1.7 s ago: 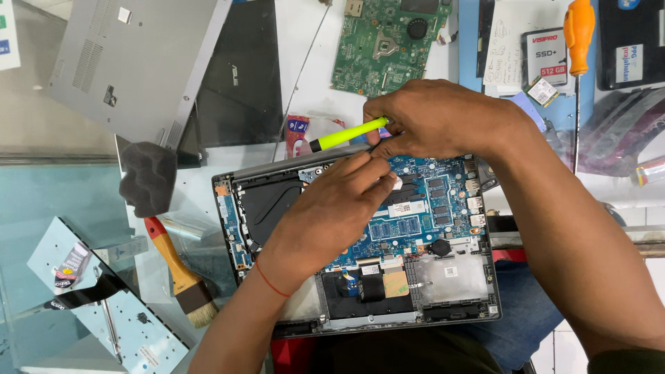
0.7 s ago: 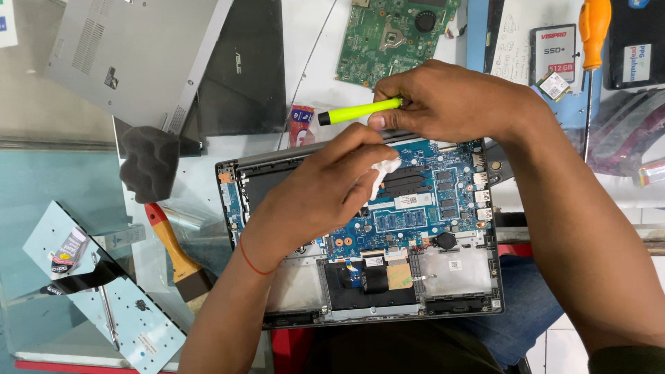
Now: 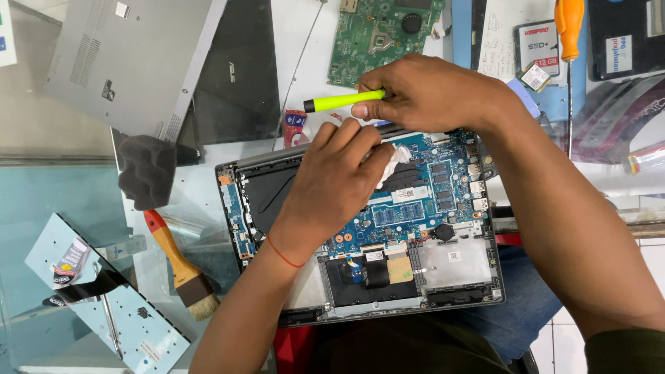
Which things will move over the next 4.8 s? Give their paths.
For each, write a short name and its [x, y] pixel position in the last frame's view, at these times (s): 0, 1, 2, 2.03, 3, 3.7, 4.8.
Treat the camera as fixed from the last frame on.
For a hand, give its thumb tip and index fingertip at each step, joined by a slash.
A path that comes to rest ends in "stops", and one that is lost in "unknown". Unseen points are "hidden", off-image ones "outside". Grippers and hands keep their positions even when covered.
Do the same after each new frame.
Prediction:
neon green screwdriver: [347, 100] [338, 87] [323, 114] [322, 114] [341, 105] stops
crumpled white tissue: [394, 162] [347, 116] hidden hidden [350, 122] stops
paintbrush with red-tipped yellow handle: [180, 265] [181, 277] [366, 133] [364, 137] [441, 173] [390, 154] [397, 144]
left hand: [382, 147]/[382, 154] [186, 233]/[159, 274] [373, 148]/[350, 159] [375, 146]/[349, 156] [449, 193]/[425, 195] [391, 170]/[390, 107] [369, 151]/[383, 132]
right hand: [358, 112]/[385, 110] [359, 108]/[379, 102] [374, 128]/[377, 116] [378, 127]/[378, 117] [356, 148]/[356, 123] [382, 141]/[355, 118] [376, 151]/[358, 119]

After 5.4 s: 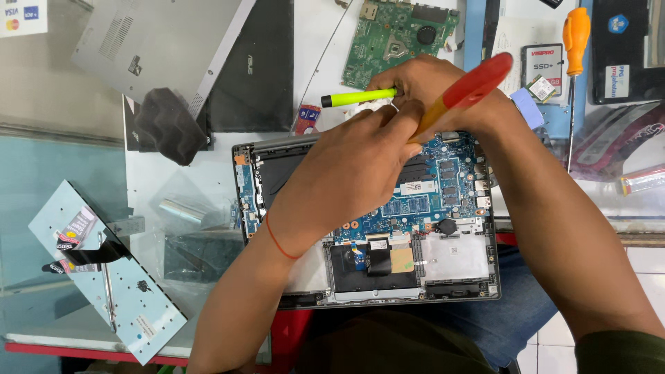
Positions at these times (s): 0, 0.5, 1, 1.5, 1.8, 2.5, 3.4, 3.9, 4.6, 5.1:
neon green screwdriver: [361, 97] [352, 96] [362, 96] [364, 96] [365, 96] [369, 97] [370, 93] [371, 92] [368, 83] [371, 83]
paintbrush with red-tipped yellow handle: [424, 127] [390, 115] [433, 131] [295, 56] [106, 206] [209, 232] [214, 228] [212, 226] [200, 209] [248, 150]
left hand: [417, 150]/[417, 116] [375, 138]/[375, 103] [423, 148]/[418, 151] [306, 70]/[322, 37] [165, 235]/[158, 215] [213, 251]/[211, 258] [217, 249]/[199, 255] [220, 247]/[202, 241] [211, 224]/[199, 222] [255, 156]/[238, 159]
right hand: [394, 142]/[376, 117] [391, 124]/[376, 116] [392, 119]/[377, 114] [404, 123]/[396, 108] [373, 139]/[370, 106] [379, 140]/[371, 108] [379, 138]/[393, 115] [381, 136]/[384, 88] [369, 129]/[373, 75] [372, 135]/[376, 69]

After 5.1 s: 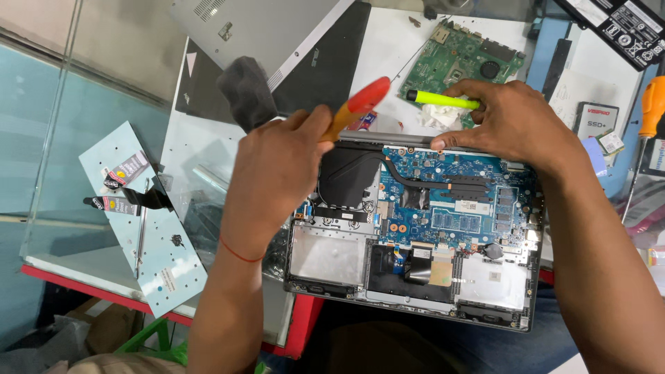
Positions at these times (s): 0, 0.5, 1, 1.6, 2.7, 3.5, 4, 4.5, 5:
neon green screwdriver: [445, 101] [445, 100] [457, 76] [253, 148] hidden [336, 153] [355, 156] [421, 148] [510, 172]
paintbrush with red-tipped yellow handle: [330, 133] [256, 164] [270, 174] stops
left hand: [327, 141]/[315, 139] [255, 185]/[244, 186] [269, 130]/[237, 152] [256, 145]/[260, 155] [281, 164]/[290, 174] [338, 154]/[339, 141] [359, 158]/[363, 138] [449, 151]/[437, 171] [511, 176]/[526, 155]
right hand: [436, 149]/[450, 90] [437, 148]/[451, 95] [443, 114]/[468, 59] [347, 181]/[328, 162] [349, 179]/[328, 165] [347, 181]/[335, 167] [369, 175]/[378, 181] [533, 140]/[528, 126] [536, 158]/[517, 150]

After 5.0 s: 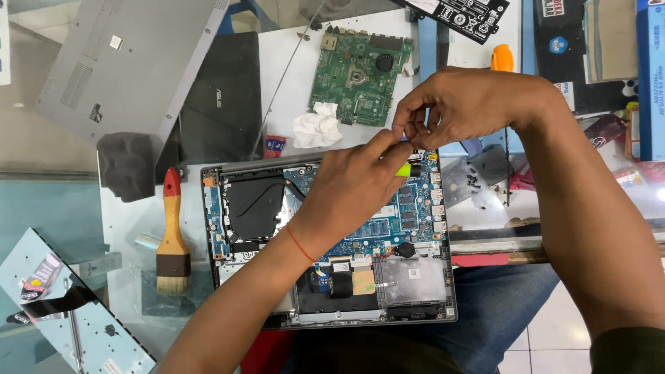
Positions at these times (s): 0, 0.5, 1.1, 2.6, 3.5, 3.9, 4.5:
neon green screwdriver: [397, 169] [407, 190] [376, 177] [384, 160] stops
left hand: [401, 172]/[404, 151] [406, 166]/[406, 162] [377, 174]/[399, 163] [381, 165]/[384, 156] [380, 165]/[383, 158] [376, 160]/[380, 162] [392, 164]/[382, 163]
right hand: [419, 148]/[402, 144] [422, 146]/[396, 143] [418, 146]/[393, 143] [412, 153]/[414, 136] [422, 161]/[409, 157] stops

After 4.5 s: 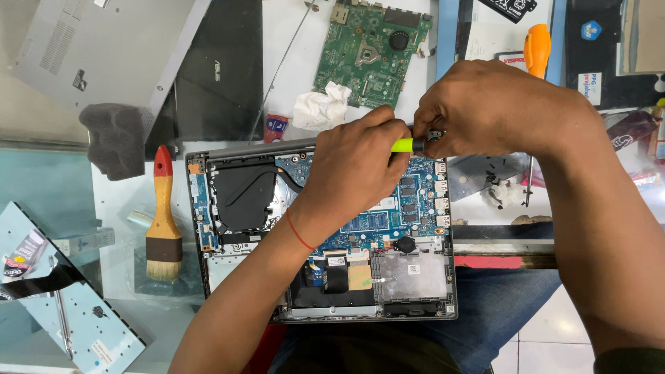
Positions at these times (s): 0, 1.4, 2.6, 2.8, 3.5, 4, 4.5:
neon green screwdriver: [398, 145] [397, 144] [406, 138] [405, 137] [413, 139] [410, 147] [409, 160]
left hand: [404, 151]/[393, 149] [394, 149]/[396, 135] [393, 141]/[399, 132] [394, 142]/[399, 132] [389, 144]/[406, 120] [390, 149]/[402, 126] [392, 145]/[404, 127]
right hand: [433, 152]/[426, 145] [420, 139]/[426, 120] [427, 136]/[430, 126] [427, 139]/[438, 128] [445, 120]/[449, 131] [433, 141]/[425, 125] [389, 234]/[404, 172]

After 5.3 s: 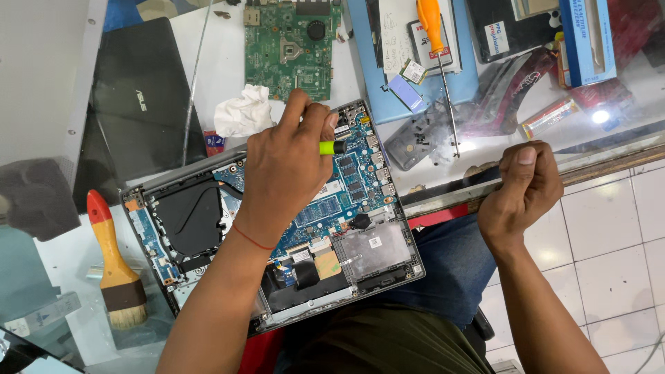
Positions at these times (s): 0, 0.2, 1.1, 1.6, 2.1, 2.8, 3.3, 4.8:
neon green screwdriver: [324, 149] [323, 147] [293, 110] [231, 71] [232, 81] [245, 86] [274, 119] hidden
left hand: [329, 121]/[319, 125] [330, 118]/[319, 125] [301, 119]/[300, 98] [241, 56]/[217, 67] [230, 74]/[221, 78] [248, 83]/[240, 80] [292, 114]/[290, 105] [325, 144]/[347, 164]
right hand: [533, 150]/[504, 172] [467, 152]/[481, 184] [384, 146]/[391, 135] [339, 76]/[327, 57] [352, 98]/[337, 76] [349, 95]/[341, 74] [371, 102]/[325, 104] [374, 125]/[339, 120]

